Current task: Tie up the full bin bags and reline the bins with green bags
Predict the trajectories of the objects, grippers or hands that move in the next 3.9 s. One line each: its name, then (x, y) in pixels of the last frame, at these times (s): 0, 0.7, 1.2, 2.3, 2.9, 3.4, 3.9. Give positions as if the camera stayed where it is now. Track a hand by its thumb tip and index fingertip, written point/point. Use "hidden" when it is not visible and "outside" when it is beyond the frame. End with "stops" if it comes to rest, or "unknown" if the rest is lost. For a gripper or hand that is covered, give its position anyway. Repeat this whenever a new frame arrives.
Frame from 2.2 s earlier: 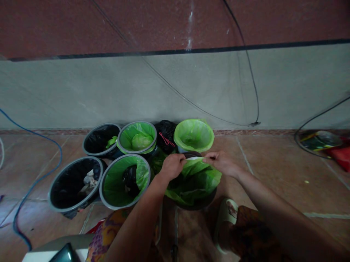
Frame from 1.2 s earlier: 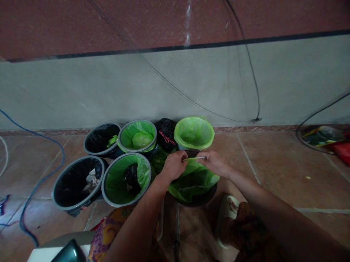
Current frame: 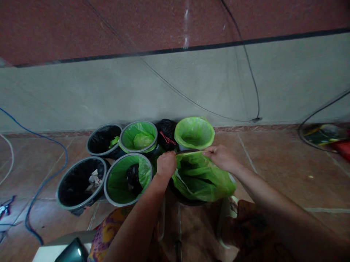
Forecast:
green plastic bin bag: (201, 177) (199, 176) (204, 176) (197, 187) (198, 194) (196, 188) (197, 188)
left hand: (174, 157)/(175, 159) (177, 159)/(176, 150) (165, 161)/(168, 158) (172, 161)/(173, 159) (179, 160)/(181, 158) (180, 166)/(175, 154) (184, 162)/(183, 157)

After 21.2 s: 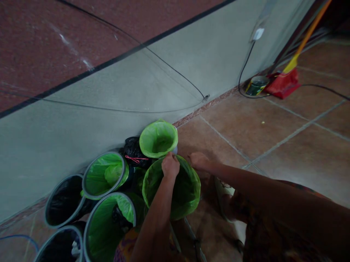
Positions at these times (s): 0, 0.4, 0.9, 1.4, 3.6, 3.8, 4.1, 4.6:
green plastic bin bag: (176, 188) (176, 189) (169, 186) stops
left hand: (174, 158)/(175, 157) (177, 160)/(176, 156) (189, 171)/(188, 171) (197, 192)/(194, 186) (189, 206)/(191, 208) (185, 208)/(187, 209) (187, 209)/(186, 208) (186, 211)/(186, 214)
right hand: (187, 162)/(189, 164) (184, 161)/(185, 163) (185, 163)/(183, 165) (199, 184)/(196, 185) (195, 208)/(200, 209) (194, 208)/(201, 209) (197, 204)/(203, 207) (196, 205)/(196, 209)

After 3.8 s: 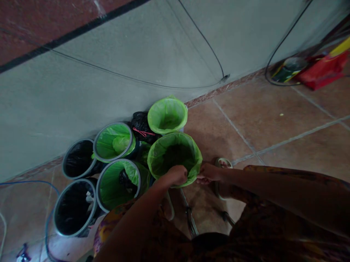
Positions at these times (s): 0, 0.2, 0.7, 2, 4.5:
left hand: (185, 179)/(186, 181) (187, 180)/(186, 180) (186, 181)/(186, 184) (179, 184)/(178, 178) (186, 191)/(186, 184)
right hand: (193, 180)/(200, 182) (196, 178)/(201, 181) (196, 177)/(196, 181) (196, 175)/(193, 175) (200, 164)/(196, 163)

